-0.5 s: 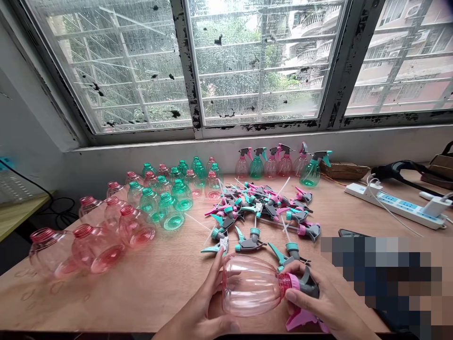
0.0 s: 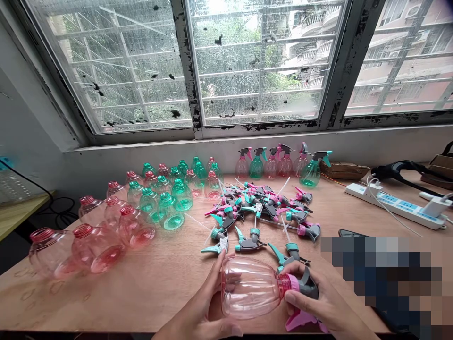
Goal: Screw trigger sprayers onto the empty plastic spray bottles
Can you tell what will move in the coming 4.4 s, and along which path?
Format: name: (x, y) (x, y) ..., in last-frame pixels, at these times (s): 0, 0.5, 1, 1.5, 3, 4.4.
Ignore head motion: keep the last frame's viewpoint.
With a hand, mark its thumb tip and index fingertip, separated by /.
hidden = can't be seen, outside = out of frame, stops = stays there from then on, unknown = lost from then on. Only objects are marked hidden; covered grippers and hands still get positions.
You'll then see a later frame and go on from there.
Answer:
left hand: (240, 329)/(222, 249) (240, 331)/(223, 249) (238, 325)/(222, 251) (238, 330)/(222, 249) (238, 322)/(222, 248) (237, 320)/(221, 249)

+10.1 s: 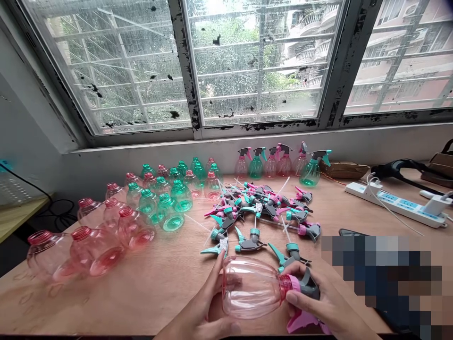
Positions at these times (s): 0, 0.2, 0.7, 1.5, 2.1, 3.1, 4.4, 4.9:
left hand: (239, 328)/(223, 251) (238, 325)/(225, 252) (238, 329)/(226, 252) (237, 322)/(223, 250) (238, 318)/(222, 249) (239, 327)/(223, 252) (239, 335)/(220, 251) (240, 328)/(220, 248)

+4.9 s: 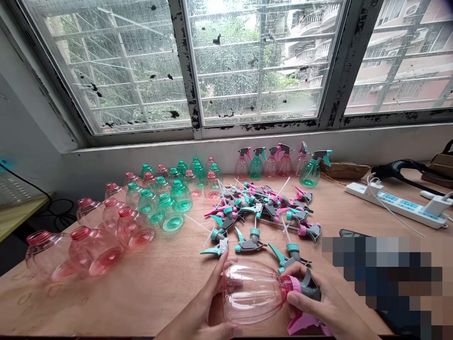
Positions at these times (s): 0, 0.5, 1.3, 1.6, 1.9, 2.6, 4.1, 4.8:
left hand: (240, 329)/(220, 248) (240, 333)/(223, 252) (240, 328)/(223, 251) (241, 336)/(227, 254) (239, 330)/(224, 252) (240, 331)/(222, 253) (240, 332)/(225, 254) (240, 335)/(229, 257)

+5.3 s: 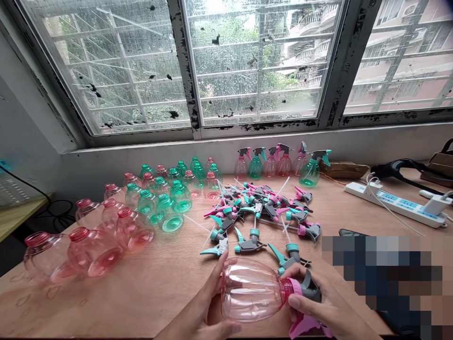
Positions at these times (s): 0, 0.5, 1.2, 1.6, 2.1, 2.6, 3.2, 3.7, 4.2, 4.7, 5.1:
right hand: (289, 298)/(284, 285) (289, 296)/(285, 285) (288, 292)/(285, 285) (287, 292)/(286, 286) (287, 291)/(287, 287) (287, 292)/(287, 287) (288, 290)/(286, 286) stops

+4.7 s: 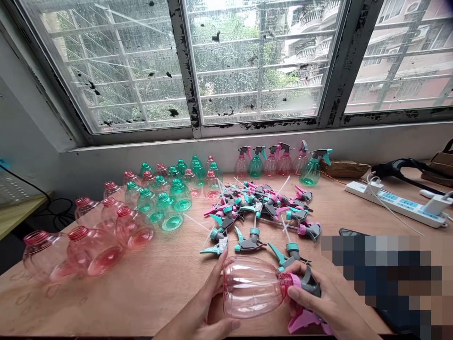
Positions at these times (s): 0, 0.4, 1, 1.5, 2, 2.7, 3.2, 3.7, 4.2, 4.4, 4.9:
left hand: (239, 324)/(219, 248) (239, 324)/(223, 251) (239, 326)/(224, 252) (237, 326)/(222, 253) (238, 329)/(220, 250) (240, 325)/(221, 249) (239, 330)/(222, 251) (238, 322)/(223, 251) (237, 327)/(224, 255) stops

